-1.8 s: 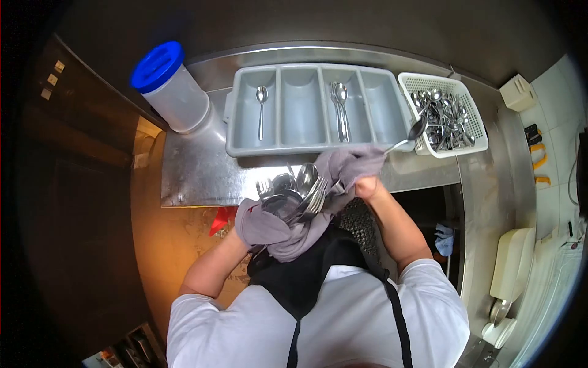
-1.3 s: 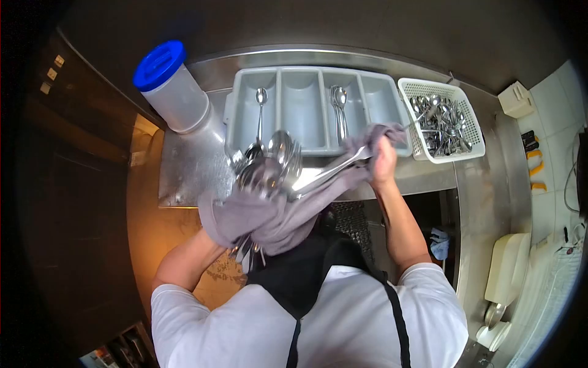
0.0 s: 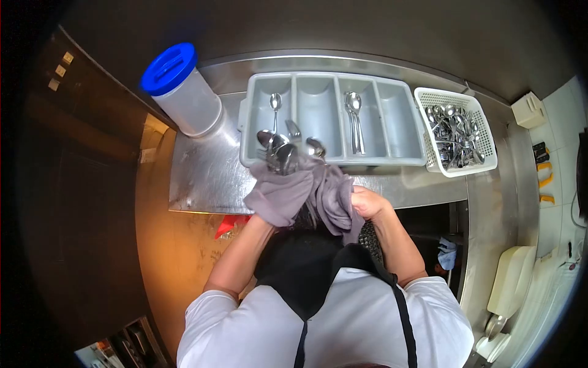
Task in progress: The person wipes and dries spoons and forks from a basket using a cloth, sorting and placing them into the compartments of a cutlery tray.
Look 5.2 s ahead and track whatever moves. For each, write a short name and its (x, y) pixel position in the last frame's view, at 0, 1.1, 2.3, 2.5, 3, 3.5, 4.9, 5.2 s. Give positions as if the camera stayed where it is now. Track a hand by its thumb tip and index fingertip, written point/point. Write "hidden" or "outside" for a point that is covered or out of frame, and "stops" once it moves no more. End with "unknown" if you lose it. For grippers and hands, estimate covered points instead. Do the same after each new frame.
grey-purple cloth: (305, 193) (335, 195) (312, 204) (312, 205) (334, 199) (324, 193) (299, 201) (295, 204)
bunch of steel spoons and forks: (285, 155) (322, 174) (300, 183) (309, 179) (316, 179) (315, 167) (294, 180) (281, 182)
steel fork: hidden hidden (324, 188) (331, 184) (347, 168) (366, 136) (350, 120) (350, 120)
left hand: (301, 170)/(305, 165) (343, 195)/(343, 190) (316, 201)/(318, 192) (316, 203)/(317, 192) (325, 207)/(324, 192) (325, 189)/(324, 182) (302, 196)/(300, 186) (302, 199)/(296, 189)
right hand: (330, 195)/(323, 193) (364, 174)/(357, 149) (341, 152)/(335, 146) (351, 145)/(342, 147) (378, 154)/(365, 142) (354, 147)/(346, 147) (318, 154)/(313, 152) (312, 151)/(301, 155)

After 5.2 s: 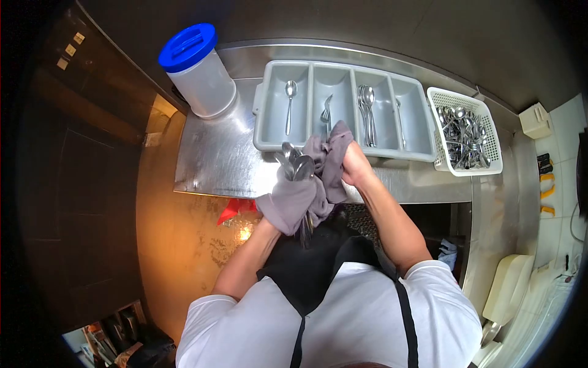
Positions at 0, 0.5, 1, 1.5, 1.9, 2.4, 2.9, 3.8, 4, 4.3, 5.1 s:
grey-purple cloth: (308, 189) (300, 194) (328, 186) (344, 187) (334, 184) (340, 185) (306, 186) (311, 183) (321, 181) (325, 187) (272, 190)
bunch of steel spoons and forks: (296, 166) (293, 169) (325, 157) (331, 157) (326, 153) (327, 164) (296, 153) (306, 147) (318, 148) (324, 165) (283, 186)
steel fork: (324, 125) (332, 114) stops
round steel soup spoon: hidden hidden (336, 186) (364, 157) (379, 126) (371, 112) stops
steel spoon: hidden hidden hidden hidden hidden hidden hidden hidden hidden (339, 174) (270, 105)
left hand: (315, 184)/(310, 173) (307, 192)/(300, 176) (332, 190)/(328, 173) (336, 192)/(334, 175) (338, 184)/(334, 167) (336, 189)/(332, 172) (310, 185)/(302, 167) (318, 182)/(318, 172) (327, 180)/(325, 170) (331, 182)/(326, 174) (288, 197)/(280, 192)
right hand: (328, 137)/(318, 140) (336, 145)/(327, 137) (363, 145)/(358, 140) (392, 132)/(386, 130) (365, 148)/(357, 145) (375, 137)/(373, 134) (325, 143)/(319, 142) (339, 144)/(334, 143) (352, 145)/(344, 139) (355, 137)/(357, 125) (279, 135)/(281, 125)

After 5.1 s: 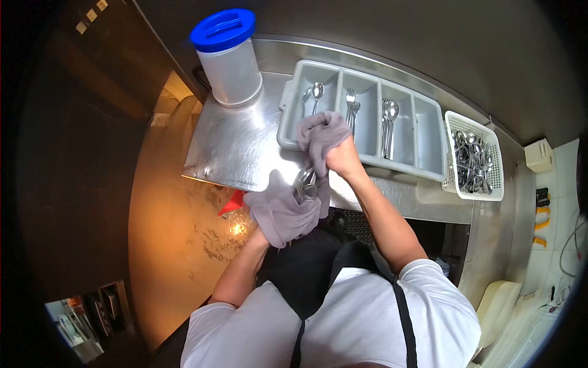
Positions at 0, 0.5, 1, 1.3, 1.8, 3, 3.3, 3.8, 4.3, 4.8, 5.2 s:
grey-purple cloth: (296, 189) (295, 187) (296, 197) (296, 198) (290, 193) (321, 201) (301, 194) (300, 198) (293, 190) (307, 192) (305, 195)
bunch of steel spoons and forks: (306, 186) (284, 161) (288, 171) (287, 159) (292, 161) (323, 173) (300, 159) (297, 172) hidden hidden hidden
steel spoon: hidden (303, 127) (313, 109) (313, 109) hidden hidden hidden hidden hidden hidden hidden
steel spoon: hidden hidden hidden (323, 142) (315, 109) hidden hidden hidden hidden hidden hidden
steel spoon: hidden hidden hidden hidden hidden (335, 182) (325, 124) (313, 110) (313, 110) hidden hidden
steel fork: hidden hidden hidden hidden hidden hidden hidden (316, 171) (332, 140) (349, 117) hidden
steel spoon: hidden hidden hidden hidden hidden hidden hidden hidden (300, 155) (326, 172) (327, 179)
left hand: (310, 198)/(302, 191) (302, 183)/(296, 188) (305, 205)/(298, 207) (306, 197)/(300, 198) (300, 201)/(298, 199) (323, 209)/(323, 205) (304, 195)/(301, 186) (306, 202)/(302, 202) (309, 195)/(308, 197) (310, 196)/(303, 194) (311, 207)/(308, 204)
right hand: (312, 135)/(314, 126) (315, 136)/(307, 144) (316, 172)/(313, 167) (311, 159)/(312, 155) (302, 164)/(305, 153) (348, 148)/(351, 139) (315, 149)/(316, 154) (323, 141)/(325, 139) (311, 162)/(309, 163) (340, 146)/(343, 145) (336, 149)/(334, 152)

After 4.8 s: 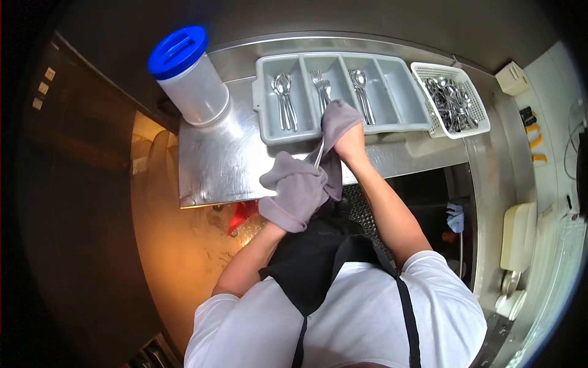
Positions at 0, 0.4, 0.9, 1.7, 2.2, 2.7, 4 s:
grey-purple cloth: (308, 179) (306, 184) (292, 164) (311, 156) (334, 148) (320, 151) (301, 158)
left hand: (312, 182)/(305, 182) (315, 194)/(312, 192) (301, 145)/(297, 146) (286, 108)/(275, 105) (312, 97)/(296, 106) (298, 104)/(284, 109) (280, 110)/(275, 113)
right hand: (325, 126)/(327, 124) (322, 129)/(321, 133) (313, 146)/(312, 150) (463, 114)/(463, 116) (436, 96)/(437, 97) (445, 82)/(443, 85) (422, 101)/(425, 95)

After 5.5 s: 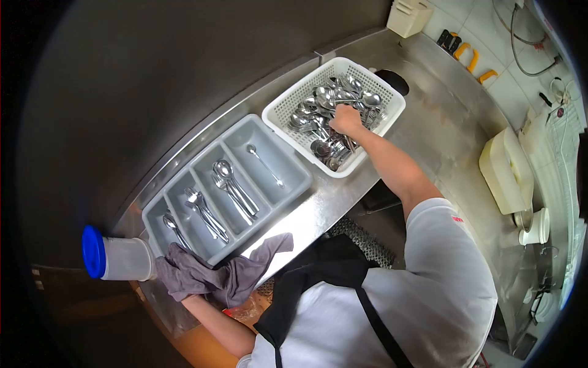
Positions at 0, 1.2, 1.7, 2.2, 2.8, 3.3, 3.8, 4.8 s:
bunch of steel spoons and forks: hidden hidden hidden hidden hidden hidden (304, 121) (330, 83)
right hand: (336, 121)/(341, 115) (311, 98)/(315, 94) (343, 89)/(346, 82) (330, 132)/(324, 133) (326, 121)/(321, 114) (317, 123)/(321, 112) (311, 137)/(312, 120) (322, 96)/(327, 89)

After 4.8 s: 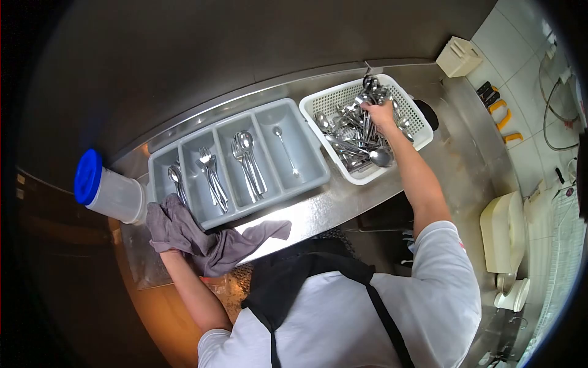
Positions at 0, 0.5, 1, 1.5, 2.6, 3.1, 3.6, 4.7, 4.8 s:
grey-purple cloth: (204, 240) (200, 240) (257, 199) (239, 244) (238, 257) (245, 263) (244, 257) (232, 257) (231, 256)
bunch of steel spoons and forks: (372, 95) (385, 79) (339, 163) (266, 218) (260, 234) (261, 234) (259, 225) (245, 222) (246, 221)
left hand: (172, 200)/(168, 210) (162, 209)/(163, 209) (278, 190)/(281, 185) (265, 243)/(263, 234) (261, 232)/(254, 217) (263, 243)/(243, 224) (268, 239)/(259, 229) (253, 250)/(245, 242) (252, 251)/(245, 242)
right hand: (361, 105)/(368, 99) (376, 76)/(377, 75) (309, 176)/(319, 161) (261, 232)/(263, 215) (253, 221)/(252, 208) (259, 213)/(256, 200) (264, 227)/(274, 191) (252, 233)/(252, 222) (251, 233)/(249, 221)

